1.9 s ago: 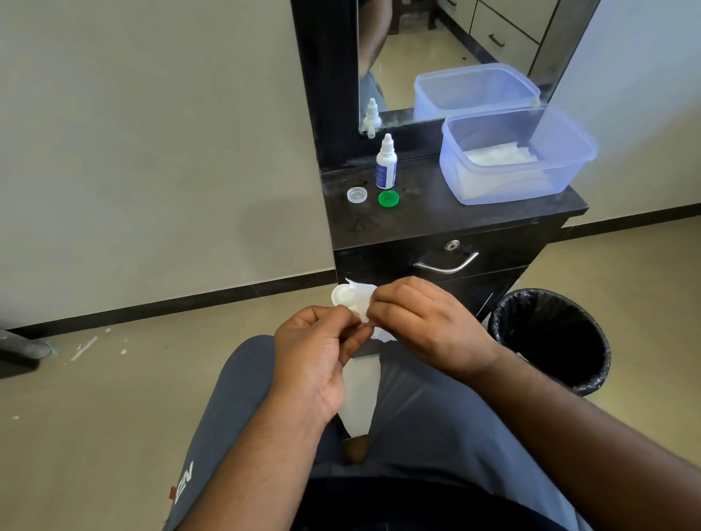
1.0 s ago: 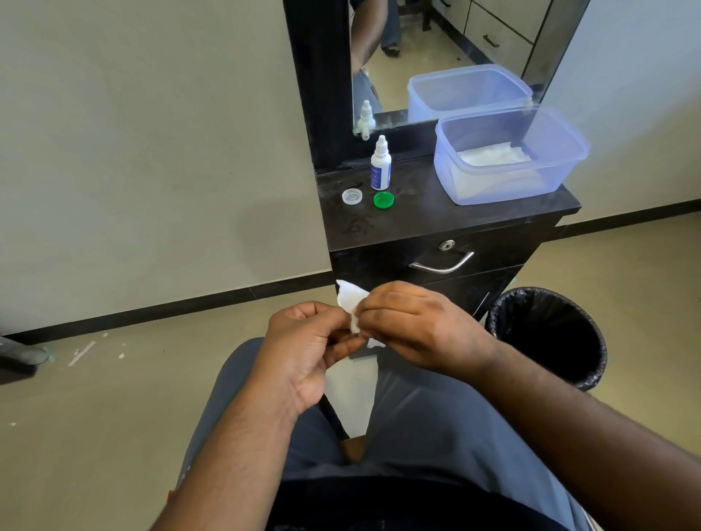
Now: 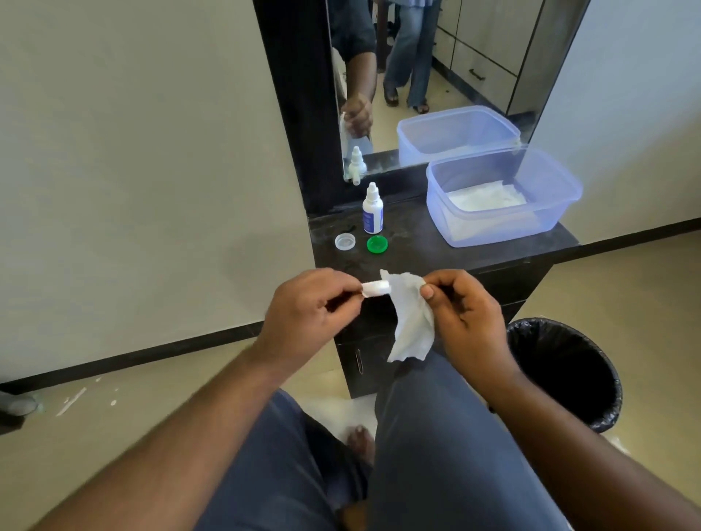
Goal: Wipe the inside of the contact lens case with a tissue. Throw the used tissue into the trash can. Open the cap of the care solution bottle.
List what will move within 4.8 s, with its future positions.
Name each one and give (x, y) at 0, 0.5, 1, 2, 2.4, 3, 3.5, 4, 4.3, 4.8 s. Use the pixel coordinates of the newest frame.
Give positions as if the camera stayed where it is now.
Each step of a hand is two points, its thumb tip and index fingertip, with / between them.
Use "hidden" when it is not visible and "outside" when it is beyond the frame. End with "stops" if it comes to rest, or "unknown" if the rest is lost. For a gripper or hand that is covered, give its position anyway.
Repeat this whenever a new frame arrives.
white contact lens case: (373, 289) (366, 265) stops
white tissue: (410, 315) (427, 272) (421, 261) (593, 338) (568, 366) (544, 372) hidden hidden hidden hidden
left hand: (360, 294)/(363, 293) (355, 243)/(355, 252) (351, 232)/(356, 237) (569, 321)/(568, 313) (549, 337)/(545, 321) (520, 335)/(518, 315) (467, 336)/(460, 312) (363, 283)/(356, 267) (372, 265)/(351, 263) (361, 266)/(352, 238)
right hand: (423, 290)/(423, 281) (439, 249)/(438, 245) (432, 237)/(430, 236) (595, 323)/(599, 323) (571, 355)/(569, 358) (553, 360)/(547, 362) (477, 328)/(473, 325) (400, 280)/(395, 276) (399, 244)/(395, 239) (385, 221)/(386, 210)

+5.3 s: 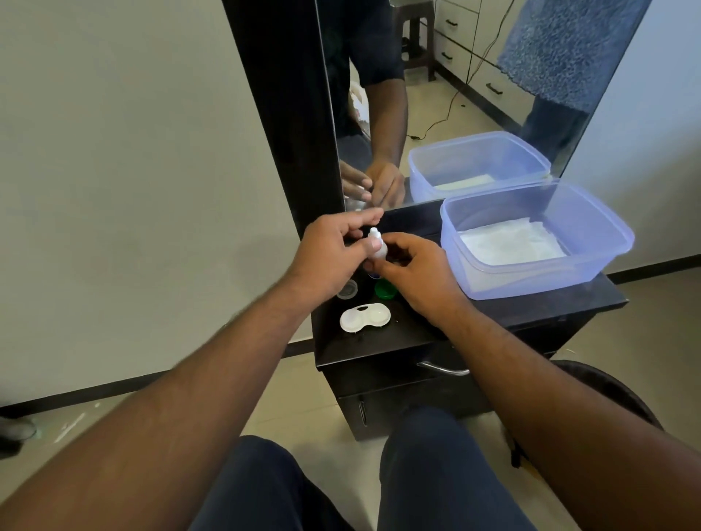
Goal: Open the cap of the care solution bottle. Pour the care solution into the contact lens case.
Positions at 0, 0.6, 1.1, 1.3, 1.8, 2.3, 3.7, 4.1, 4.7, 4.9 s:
white solution bottle with blue label: (377, 253) (378, 253) (380, 253) (380, 253) (382, 251) (401, 246) (374, 271) (371, 273) stops
small white bottle cap: (375, 235) (377, 234) (377, 233) (374, 231) (367, 218) (343, 255) (337, 266) stops
left hand: (378, 237)/(380, 206) (398, 243)/(378, 198) (383, 230)/(382, 214) (383, 228)/(377, 205) (387, 218)/(372, 208) (353, 258)/(350, 242) (361, 335)/(348, 307) stops
right hand: (368, 261)/(369, 237) (377, 261)/(374, 240) (371, 262)/(372, 237) (373, 262)/(374, 235) (375, 259)/(380, 234) (379, 254)/(395, 226) (355, 289)/(357, 267) (351, 292)/(352, 275) (349, 292)/(350, 280) (349, 294)/(351, 282)

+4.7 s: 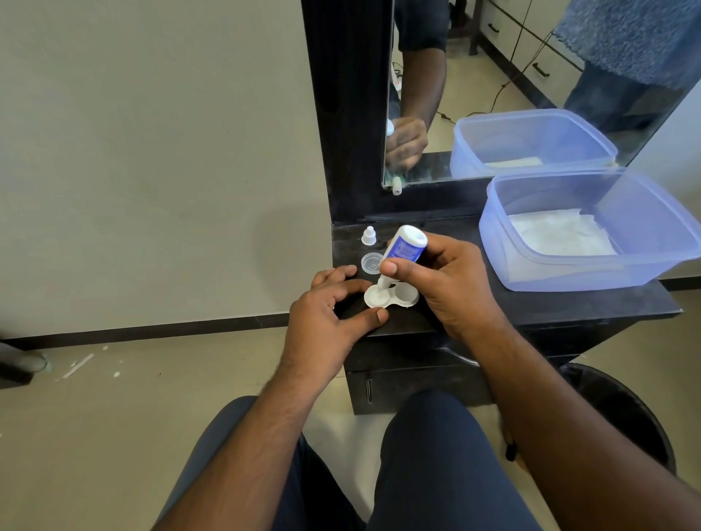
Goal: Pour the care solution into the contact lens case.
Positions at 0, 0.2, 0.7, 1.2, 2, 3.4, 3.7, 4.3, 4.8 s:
white solution bottle with blue label: (403, 251) (403, 252) (403, 252) (411, 248) (407, 253) (405, 254) (411, 247) (441, 243) (435, 248)
right hand: (381, 265)/(384, 252) (382, 267)/(385, 254) (382, 265)/(385, 255) (390, 261)/(394, 248) (386, 264)/(388, 251) (385, 266)/(387, 256) (390, 258)/(393, 244) (420, 248)/(421, 243) (413, 253)/(414, 245)

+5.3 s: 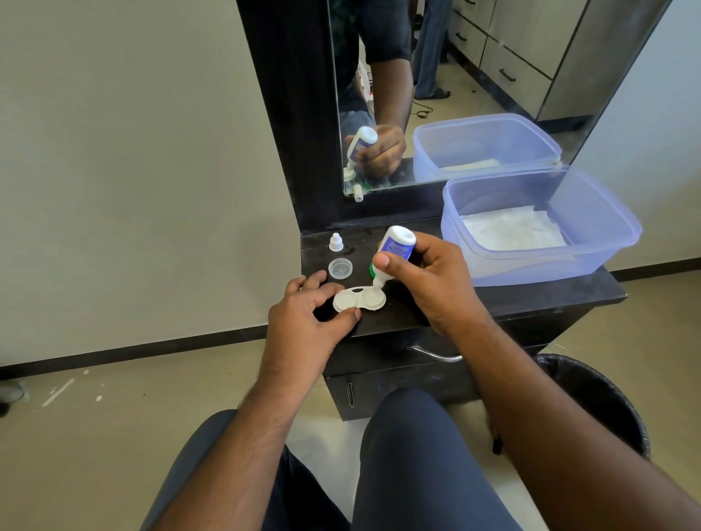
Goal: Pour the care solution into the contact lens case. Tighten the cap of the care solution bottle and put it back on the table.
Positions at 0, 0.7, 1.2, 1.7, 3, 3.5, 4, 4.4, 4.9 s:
small white bottle cap: (336, 242) (336, 242) (336, 242) (336, 242) (344, 220) (355, 227) (358, 224) (354, 226) (359, 233)
left hand: (356, 310)/(350, 284) (356, 310)/(346, 282) (355, 312)/(347, 283) (357, 312)/(346, 282) (340, 202)/(340, 211) (359, 229)/(363, 205) (358, 236)/(364, 204) (364, 231)/(351, 202) (358, 218)/(355, 213)
right hand: (374, 256)/(376, 246) (380, 251)/(383, 242) (376, 257)/(379, 243) (374, 260)/(377, 249) (374, 261)/(395, 233) (374, 255)/(389, 239) (383, 245)/(389, 236) (380, 249)/(388, 238) (373, 255)/(385, 238)

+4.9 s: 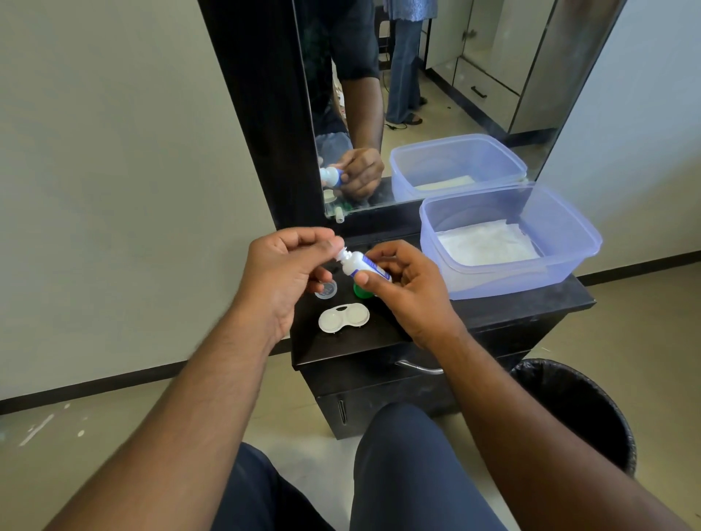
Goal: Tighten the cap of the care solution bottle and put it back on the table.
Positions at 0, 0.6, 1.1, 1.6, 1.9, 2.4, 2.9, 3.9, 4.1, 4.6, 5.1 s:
small white bottle cap: (341, 254) (338, 253) (336, 256) (324, 266) (327, 266) (334, 265) (341, 267) (342, 265) (334, 275) (330, 266) (330, 262)
left hand: (338, 240)/(335, 236) (339, 240)/(337, 232) (341, 270)/(341, 248) (330, 246)/(325, 266) (332, 248)/(329, 263) (342, 273)/(339, 259) (342, 257)/(341, 259) (343, 262)/(337, 257) (343, 261)/(338, 273) (345, 282)/(340, 237) (340, 274)/(333, 252)
right hand: (355, 275)/(365, 258) (356, 272)/(366, 259) (363, 266)/(367, 260) (357, 286)/(363, 259) (358, 287)/(364, 260) (363, 277)/(369, 254) (366, 272)/(370, 253) (361, 283)/(368, 253) (356, 290)/(363, 263) (369, 263)/(364, 265) (368, 264)/(366, 262)

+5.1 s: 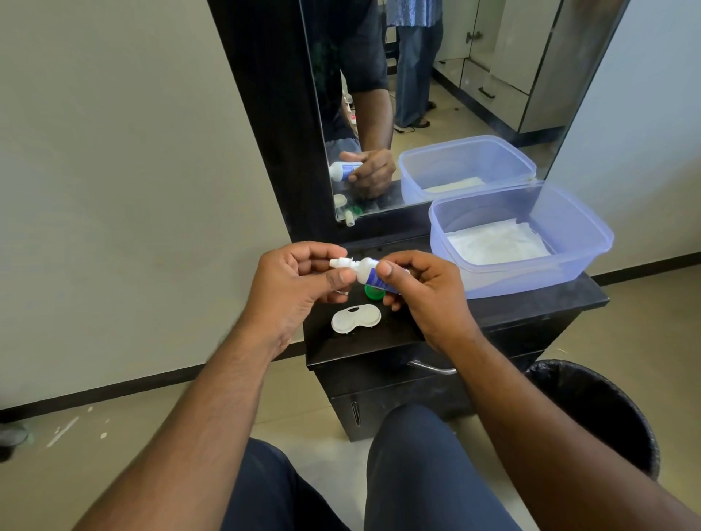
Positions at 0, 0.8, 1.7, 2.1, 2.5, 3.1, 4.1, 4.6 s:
white solution bottle with blue label: (380, 276) (383, 272) (385, 264) (384, 264) (388, 261) (388, 261) (389, 269) (380, 249)
small white bottle cap: (342, 264) (358, 260) (375, 228) (370, 229) (378, 220) (379, 221) (384, 229) (368, 213)
left hand: (351, 275)/(345, 255) (357, 243)/(352, 249) (383, 231)/(381, 215) (384, 224)/(375, 215) (396, 219)/(393, 205) (388, 228)/(362, 188) (382, 237)/(393, 221) (367, 218)/(380, 208)
right hand: (379, 265)/(377, 263) (395, 248)/(377, 268) (378, 268)/(373, 249) (376, 271)/(375, 250) (382, 261)/(377, 245) (382, 263)/(377, 245) (387, 265)/(376, 250) (370, 265)/(370, 243)

